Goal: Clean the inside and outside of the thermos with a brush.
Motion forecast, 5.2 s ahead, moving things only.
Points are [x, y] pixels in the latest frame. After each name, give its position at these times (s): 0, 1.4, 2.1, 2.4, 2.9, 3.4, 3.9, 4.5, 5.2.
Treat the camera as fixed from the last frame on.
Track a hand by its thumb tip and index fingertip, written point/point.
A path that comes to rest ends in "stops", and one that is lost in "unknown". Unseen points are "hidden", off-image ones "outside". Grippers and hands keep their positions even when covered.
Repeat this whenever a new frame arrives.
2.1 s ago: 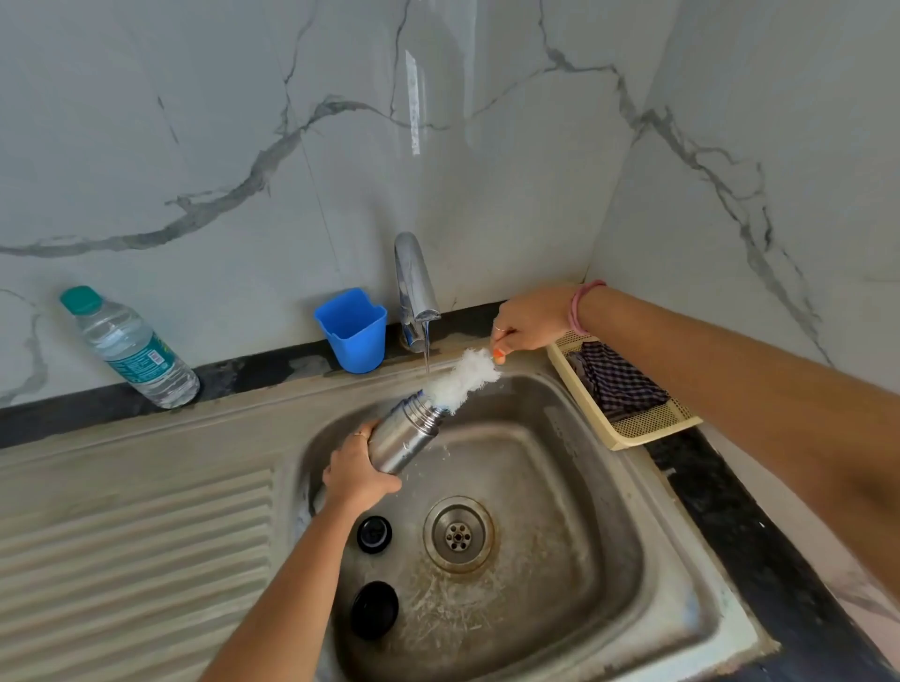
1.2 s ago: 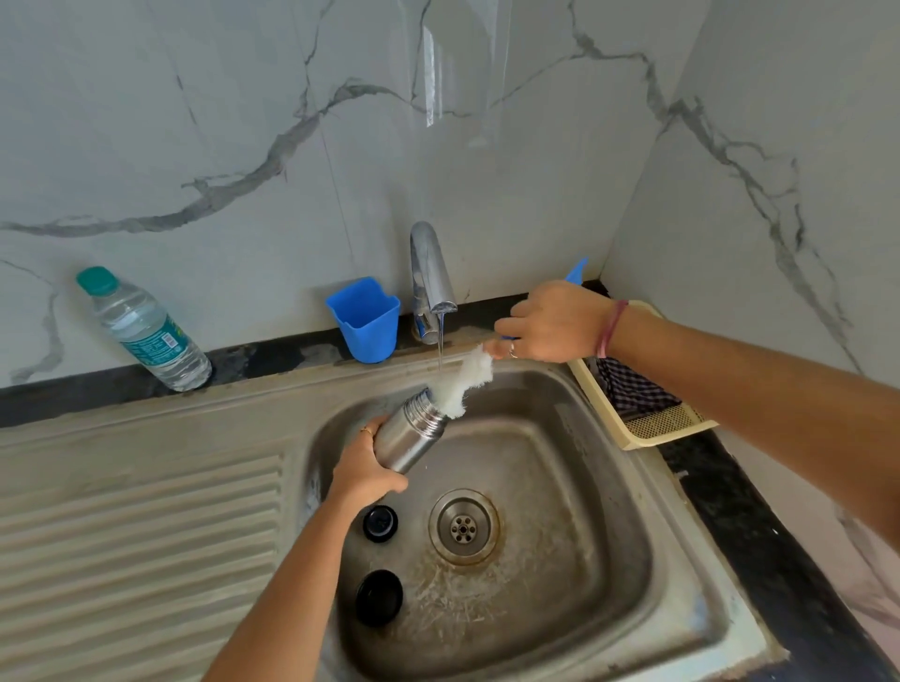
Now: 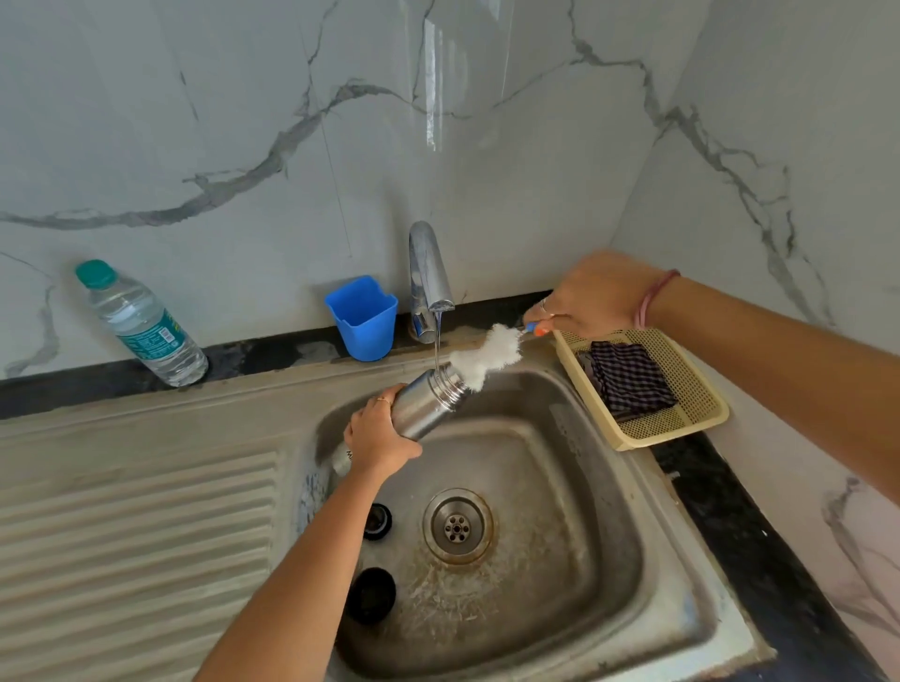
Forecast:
stainless steel thermos: [404, 418] [401, 419] [412, 421] [416, 416] [406, 422] [405, 435] [398, 429] [391, 440] [403, 430]
blue and white bottle brush: [506, 343] [509, 350] [525, 341] [544, 331] [507, 343] [484, 317] [509, 344] [499, 336] [504, 298]
left hand: [419, 451]/[398, 386] [413, 450]/[397, 385] [426, 454]/[406, 391] [425, 447]/[410, 382] [419, 455]/[399, 392] [423, 467]/[393, 401] [417, 459]/[390, 402] [409, 469]/[380, 411] [424, 466]/[392, 401]
right hand: [539, 321]/[530, 319] [562, 334]/[526, 332] [554, 325]/[527, 325] [562, 317]/[552, 324] [532, 321]/[507, 324] [528, 284]/[493, 291] [519, 339]/[534, 357] [508, 320]/[503, 323] [519, 276]/[510, 280]

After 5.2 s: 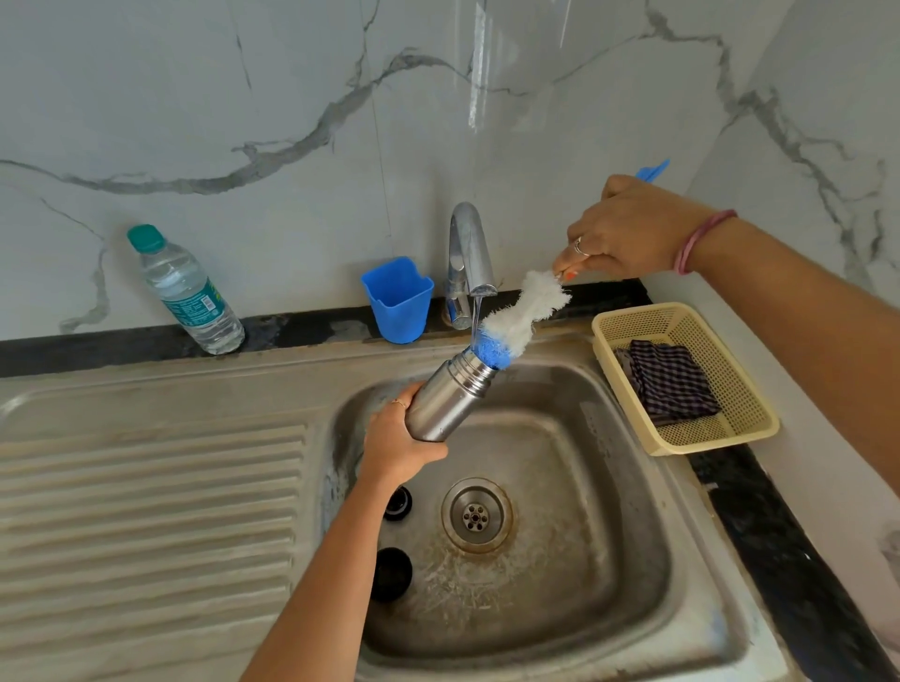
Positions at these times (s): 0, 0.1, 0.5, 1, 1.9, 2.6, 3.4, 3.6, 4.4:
stainless steel thermos: [432, 413] [431, 414] [436, 420] [436, 416] [434, 440] [444, 436] [442, 435] [433, 433] [431, 434]
blue and white bottle brush: [548, 287] [556, 289] [547, 284] [559, 286] [564, 285] [566, 275] [580, 299] [585, 304] [594, 316]
left hand: [451, 452]/[423, 384] [452, 449]/[423, 381] [453, 458]/[425, 390] [447, 455]/[422, 390] [443, 472]/[430, 409] [454, 473]/[432, 406] [461, 470]/[429, 405] [452, 466]/[422, 399] [443, 472]/[425, 399]
right hand: [567, 264]/[555, 268] [564, 261]/[555, 265] [559, 260]/[551, 264] [571, 264]/[563, 272] [577, 261]/[570, 268] [582, 252]/[569, 255] [590, 281]/[601, 296] [574, 300]/[558, 293] [566, 326]/[556, 326]

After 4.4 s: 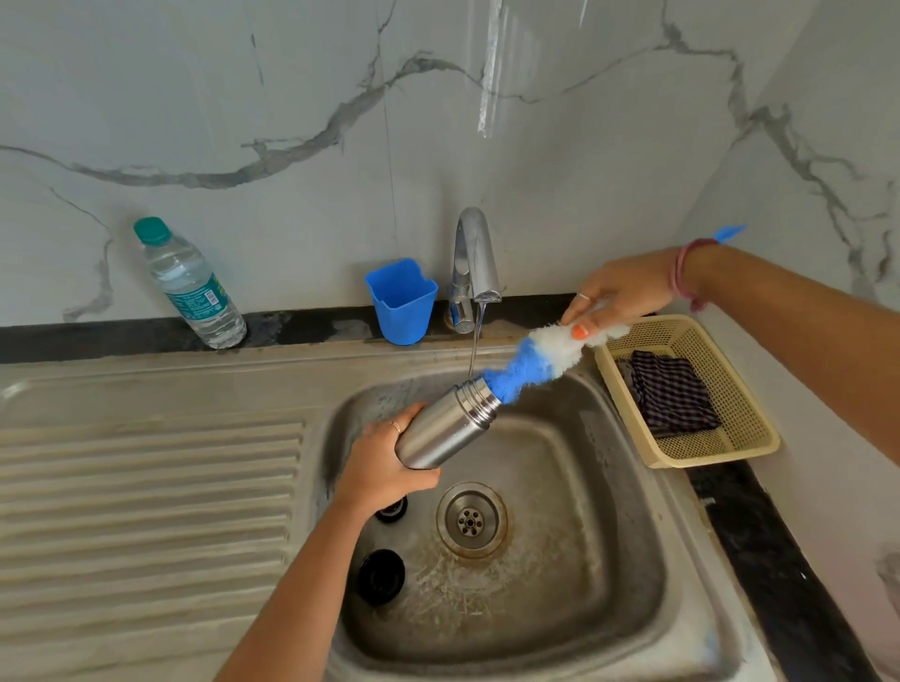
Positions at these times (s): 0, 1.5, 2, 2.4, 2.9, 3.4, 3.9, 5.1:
stainless steel thermos: [429, 437] [407, 491] [426, 486] [409, 455] [402, 454] [402, 451] [385, 436] [428, 425]
blue and white bottle brush: [598, 326] [537, 469] [526, 437] [545, 477] [526, 461] [570, 478] [535, 472] [502, 524]
left hand: [440, 476]/[425, 402] [445, 487]/[425, 461] [464, 480]/[441, 455] [434, 467]/[404, 408] [423, 468]/[397, 400] [422, 472]/[397, 404] [412, 467]/[403, 386] [420, 394]/[445, 413]
right hand: [569, 335]/[559, 334] [537, 476]/[524, 440] [542, 478]/[516, 426] [545, 483]/[535, 449] [518, 462]/[507, 437] [565, 481]/[558, 447] [536, 489]/[523, 444] [499, 544]/[494, 498]

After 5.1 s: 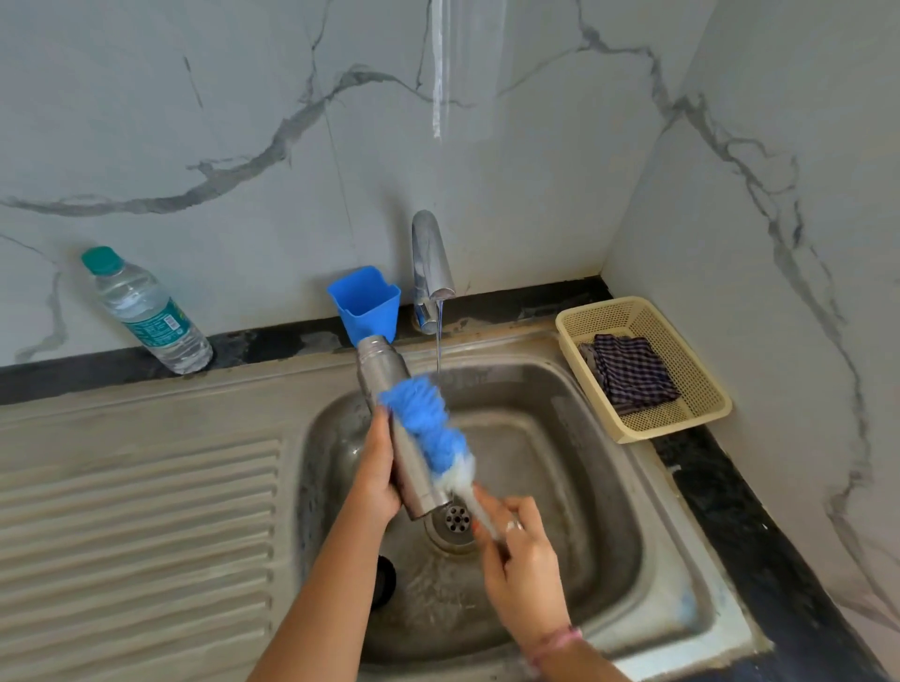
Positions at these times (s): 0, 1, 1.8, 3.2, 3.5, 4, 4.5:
stainless steel thermos: [402, 426] [392, 413] [416, 418] [427, 414] [436, 433] [443, 430] [432, 420]
blue and white bottle brush: [481, 512] [504, 496] [472, 426] [508, 449] [498, 447] [503, 428] [509, 463]
left hand: [391, 397]/[419, 413] [386, 389]/[399, 394] [416, 397]/[430, 403] [424, 403]/[434, 409] [431, 419]/[449, 430] [449, 415]/[458, 435] [418, 405]/[440, 419]
right hand: [479, 532]/[470, 488] [507, 498]/[501, 467] [471, 415]/[463, 388] [512, 451]/[511, 424] [498, 446]/[492, 426] [501, 428]/[491, 411] [510, 463]/[508, 438]

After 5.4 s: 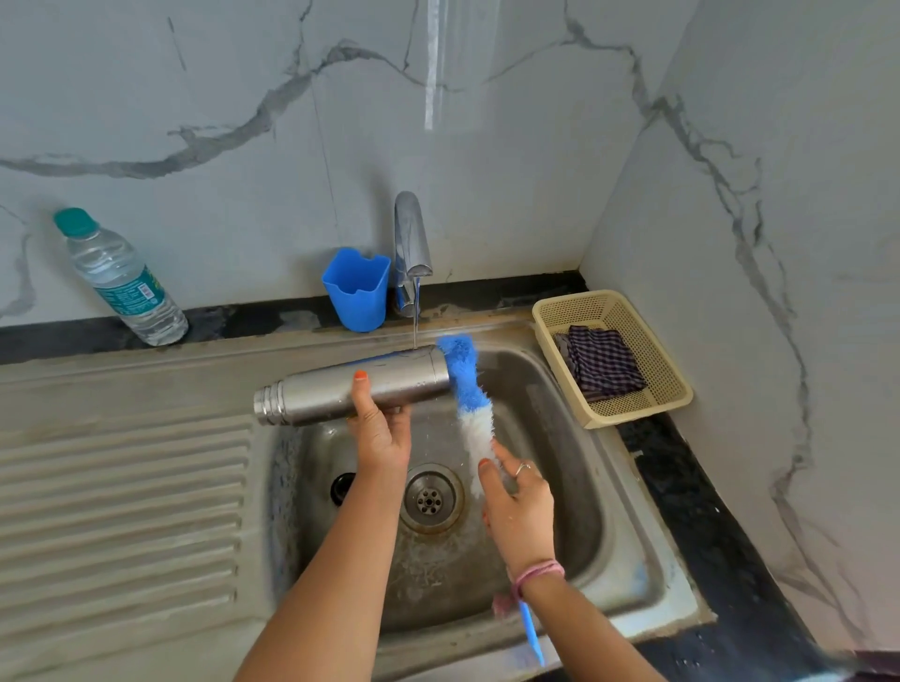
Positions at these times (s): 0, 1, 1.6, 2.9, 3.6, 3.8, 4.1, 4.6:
stainless steel thermos: [356, 387] [405, 377] [413, 393] [386, 447] [391, 404] [391, 379] [396, 370] [405, 455]
blue and white bottle brush: [487, 471] [494, 444] [486, 455] [483, 432] [504, 484] [504, 492] [502, 492] [517, 511]
left hand: [373, 371]/[366, 379] [431, 366]/[397, 364] [433, 370]/[417, 380] [421, 451]/[380, 422] [401, 388]/[424, 420] [396, 364]/[436, 401] [403, 355]/[445, 397] [427, 443]/[415, 450]
right hand: [484, 462]/[488, 437] [483, 445]/[485, 411] [477, 455]/[480, 419] [479, 438]/[478, 407] [504, 484]/[501, 463] [506, 492]/[503, 469] [505, 491]/[505, 473] [518, 509]/[522, 489]

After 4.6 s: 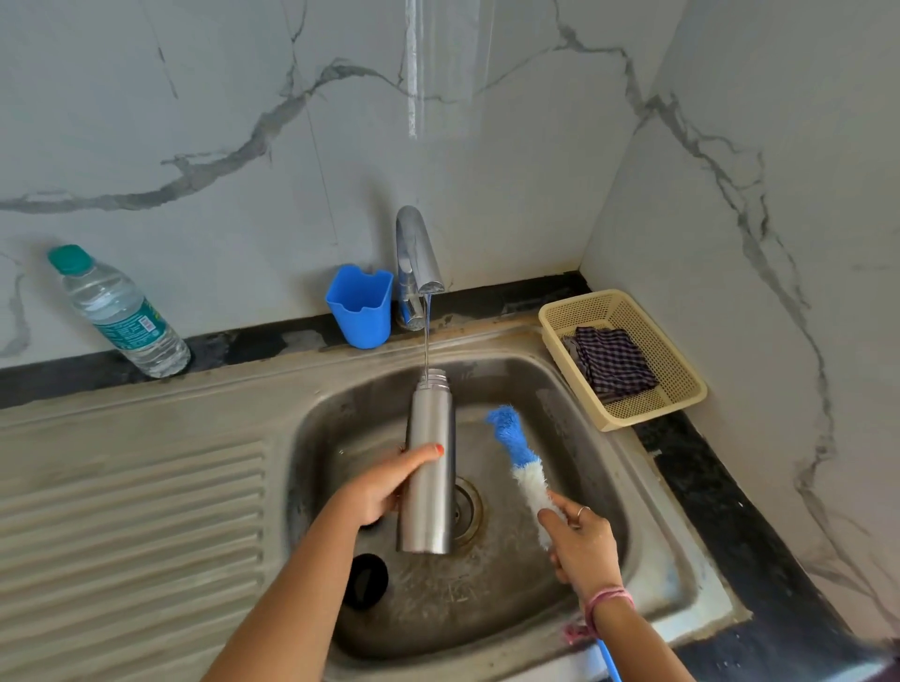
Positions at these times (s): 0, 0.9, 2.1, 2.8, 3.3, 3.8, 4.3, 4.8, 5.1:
stainless steel thermos: [427, 464] [438, 397] [439, 390] [443, 444] [459, 464] [459, 425] [413, 416] [388, 419] [373, 442]
blue and white bottle brush: [543, 513] [538, 499] [535, 495] [546, 494] [558, 490] [562, 499] [558, 509] [544, 511] [533, 509]
left hand: [450, 450]/[435, 459] [468, 413]/[422, 388] [469, 400]/[423, 375] [451, 446]/[439, 429] [442, 434]/[457, 453] [428, 426]/[478, 446] [391, 429]/[447, 457] [371, 432]/[434, 458] [363, 437]/[423, 456]
right hand: [544, 511]/[545, 491] [538, 491]/[538, 473] [534, 490]/[535, 469] [546, 487]/[547, 466] [557, 481]/[557, 461] [562, 490]/[562, 469] [561, 502]/[561, 477] [544, 503]/[545, 479] [533, 499]/[534, 477]

